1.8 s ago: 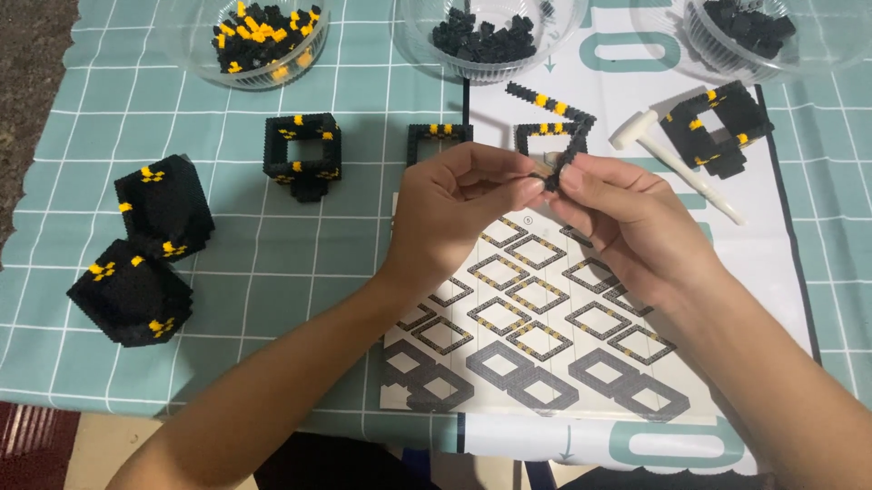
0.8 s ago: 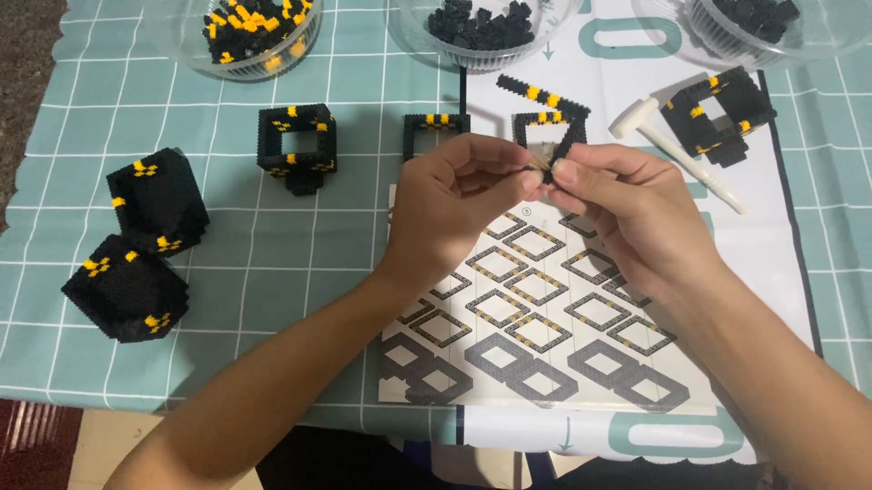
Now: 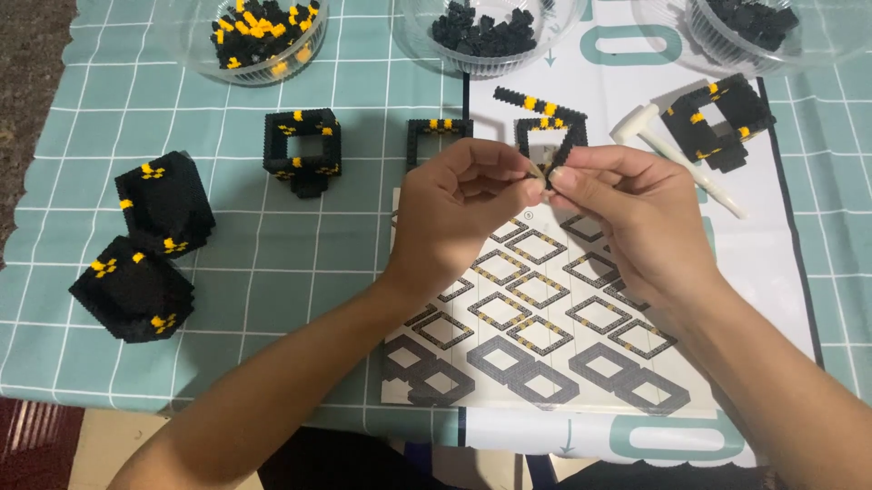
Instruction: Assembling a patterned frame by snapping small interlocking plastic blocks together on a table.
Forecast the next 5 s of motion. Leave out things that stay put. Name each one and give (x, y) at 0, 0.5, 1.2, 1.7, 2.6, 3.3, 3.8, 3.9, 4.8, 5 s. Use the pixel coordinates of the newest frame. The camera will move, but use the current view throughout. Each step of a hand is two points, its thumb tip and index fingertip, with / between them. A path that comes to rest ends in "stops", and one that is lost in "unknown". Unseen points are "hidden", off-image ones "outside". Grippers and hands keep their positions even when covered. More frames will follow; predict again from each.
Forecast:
partly built black and yellow block frame: (570, 135) (571, 137) (569, 140) (581, 125) (609, 104) (575, 116) (577, 120) (575, 117) (579, 106) (589, 103)
left hand: (529, 208)/(512, 183) (530, 208)/(512, 184) (533, 203)/(507, 185) (542, 198)/(525, 148) (383, 4)/(366, 18) outside (261, 2)/outside outside outside (500, 63)/(517, 50)
right hand: (550, 182)/(565, 160) (554, 188)/(568, 163) (556, 194)/(565, 168) (570, 171)/(572, 157) (581, 154)/(584, 148) (569, 159)/(565, 152) (569, 160)/(568, 156) (571, 158)/(570, 152) (580, 153)/(573, 134) (583, 157)/(582, 131)

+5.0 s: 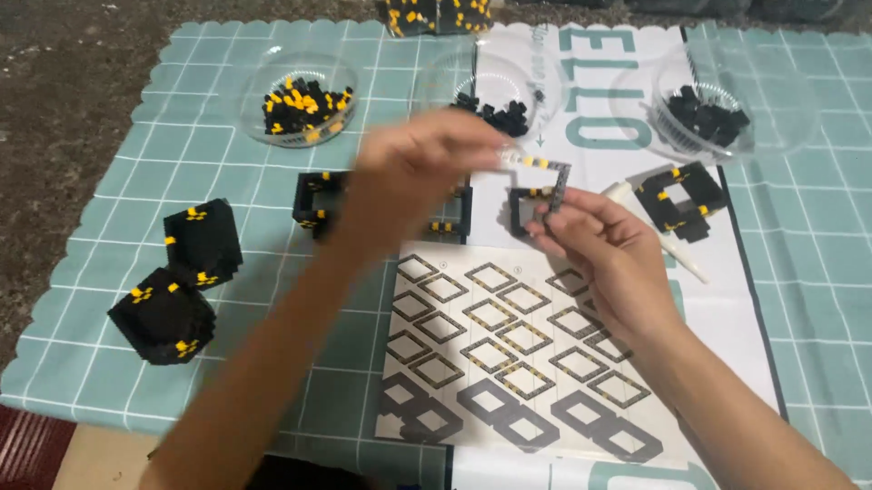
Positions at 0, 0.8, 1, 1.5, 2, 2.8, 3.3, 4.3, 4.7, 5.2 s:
partly built black and yellow block frame: (561, 181) (554, 188) (551, 188) (552, 188) (551, 189) (544, 192) (542, 193) (545, 195) (546, 193) (587, 178)
small yellow block: hidden hidden hidden (514, 219) (518, 227) (515, 228) (513, 223) (518, 236) (516, 233) (544, 207)
left hand: (483, 154)/(498, 144) (507, 219)/(512, 208) (504, 211)/(511, 203) (506, 221)/(514, 207) (511, 230)/(514, 212) (509, 231)/(514, 217) (509, 233)/(514, 216) (507, 240)/(506, 211) (507, 239)/(498, 209) (474, 47)/(475, 49)
right hand: (557, 223)/(557, 202) (547, 232)/(549, 214) (546, 231)/(547, 213) (545, 233)/(548, 214) (546, 232)/(548, 215) (544, 234)/(543, 215) (542, 235)/(541, 216) (545, 238)/(547, 225) (541, 238)/(544, 224) (568, 217)/(568, 218)

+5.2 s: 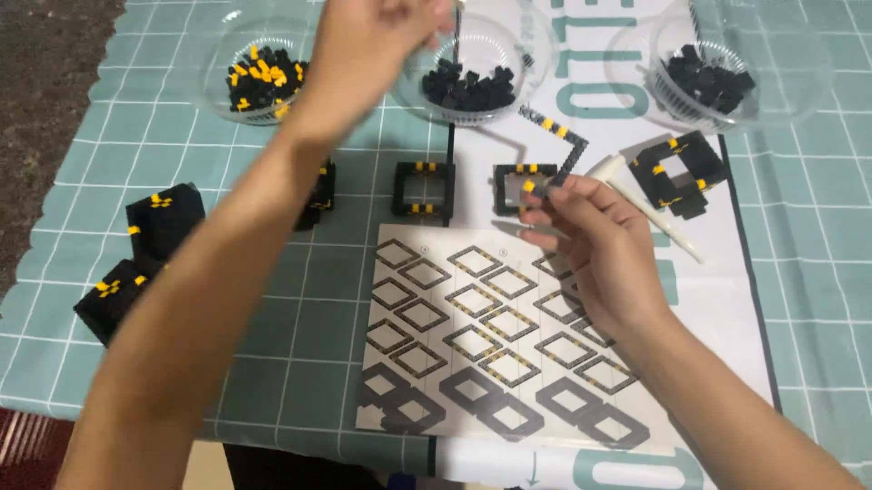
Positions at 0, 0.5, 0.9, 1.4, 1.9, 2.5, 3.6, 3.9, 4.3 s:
partly built black and yellow block frame: (575, 154) (567, 154) (557, 158) (558, 158) (552, 158) (552, 160) (545, 166) stops
small yellow block: (529, 186) (532, 194) (526, 199) (525, 200) (513, 200) (514, 199) (509, 206) stops
left hand: (447, 5)/(449, 7) (299, 11)/(308, 17) (266, 54)/(301, 53) (280, 60)/(304, 52) (350, 49)/(362, 43) (489, 205)/(498, 185) (491, 212)/(498, 192) stops
right hand: (554, 196)/(554, 198) (555, 196)/(554, 197) (550, 200)/(549, 201) (548, 201)/(553, 201) (541, 201)/(536, 203) (532, 212)/(538, 188) (529, 216)/(534, 196) stops

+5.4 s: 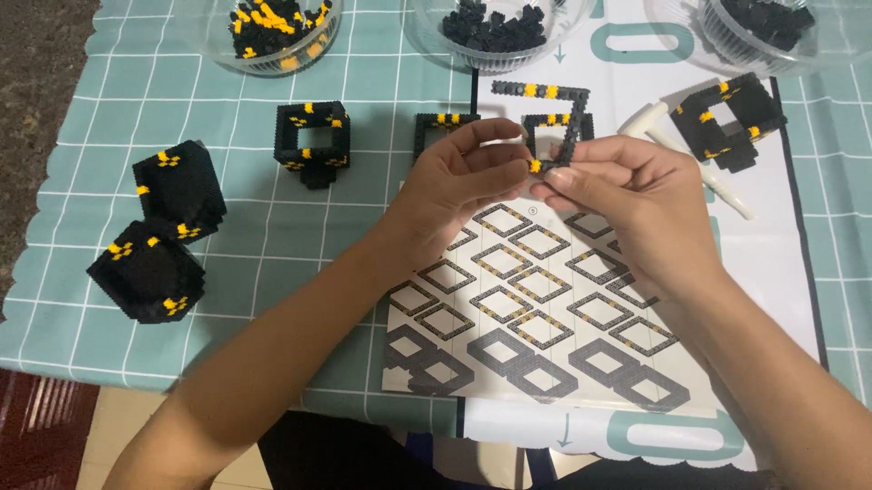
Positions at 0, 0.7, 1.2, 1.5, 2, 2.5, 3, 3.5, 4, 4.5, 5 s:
partly built black and yellow block frame: (576, 117) (603, 108) (588, 106) (585, 114) (589, 111) (589, 113) (586, 110) (589, 111) (610, 94) (617, 95) (613, 101)
small yellow block: (535, 166) (558, 149) (556, 157) (550, 158) (554, 157) (553, 158) (552, 156) (554, 157) (573, 143) stops
small black block: (526, 166) (547, 150) (545, 153) (544, 155) (543, 157) (542, 159) (540, 156) (543, 158) (551, 152) (560, 146) (561, 149)
left hand: (520, 177)/(517, 136) (506, 152)/(511, 110) outside (254, 61)/(285, 31) outside outside (269, 8)/outside outside (523, 62)/(545, 65) (533, 136)/(552, 122) (535, 150)/(546, 131)
right hand: (553, 176)/(556, 161) (577, 159)/(575, 153) (567, 164)/(568, 156) (563, 165)/(574, 167) (567, 163)/(591, 162) (565, 164)/(582, 164) (563, 161)/(570, 157) (567, 165)/(576, 160) (585, 148)/(589, 143) (583, 155)/(598, 139) (578, 158)/(588, 144)

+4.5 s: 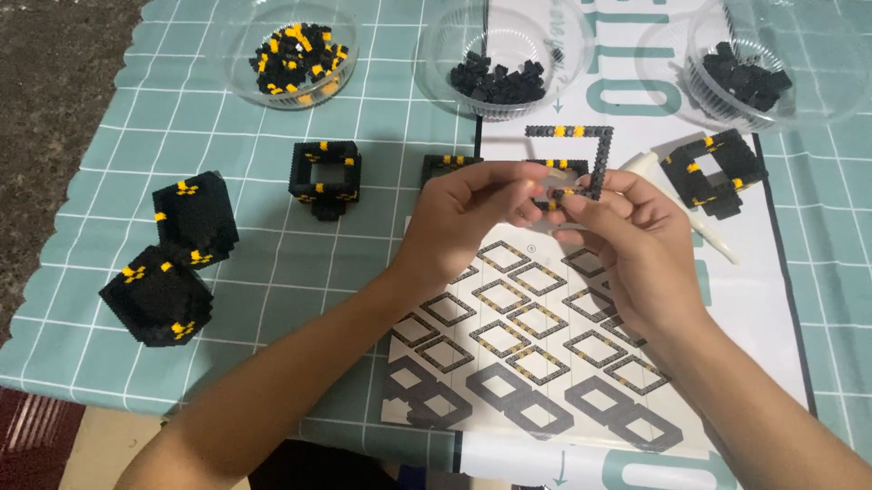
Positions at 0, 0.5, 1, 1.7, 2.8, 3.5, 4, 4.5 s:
partly built black and yellow block frame: (602, 152) (598, 158) (597, 161) (595, 162) (591, 167) (589, 170) (591, 162) (585, 163)
left hand: (525, 187)/(543, 173) (527, 199)/(538, 181) (528, 203)/(528, 184) (530, 209)/(517, 180) (531, 208)/(517, 190) (530, 211)/(519, 198) (529, 211)/(517, 189) (528, 218)/(517, 189)
right hand: (571, 204)/(585, 190) (567, 207)/(576, 194) (566, 211)/(581, 201) (564, 213)/(578, 202) (559, 212)/(574, 200) (558, 217)/(571, 207) (558, 208)/(566, 196) (562, 216)/(573, 215)

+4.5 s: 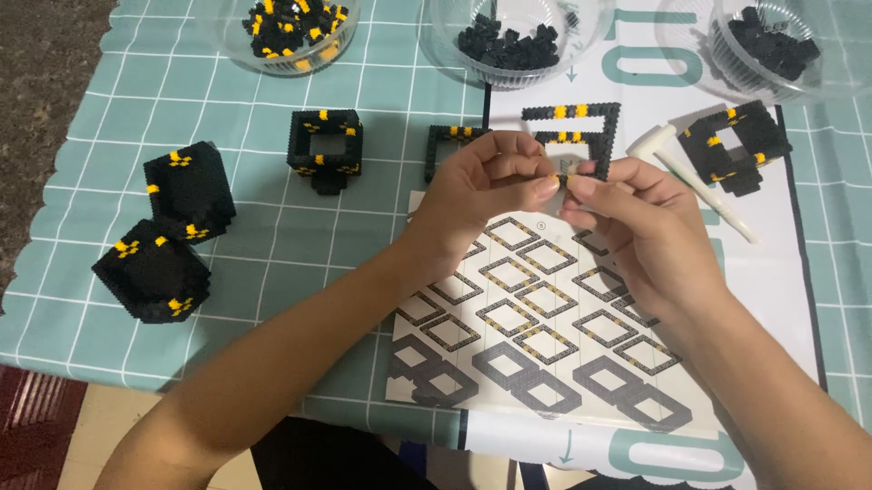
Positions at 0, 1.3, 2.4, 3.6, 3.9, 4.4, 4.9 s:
partly built black and yellow block frame: (609, 131) (663, 105) (625, 128) (626, 133) stops
small yellow block: (556, 178) (601, 149) (571, 170) (566, 177) stops
left hand: (546, 190)/(535, 159) (498, 29)/(535, 24) (543, 176)/(564, 143) (545, 185)/(550, 165) (545, 185)/(549, 165) (542, 184)/(549, 166) (543, 189)/(550, 173)
right hand: (580, 189)/(592, 188) (624, 155)/(626, 152) (586, 176)/(600, 173) (582, 182)/(602, 181) (580, 184)/(599, 178) stops

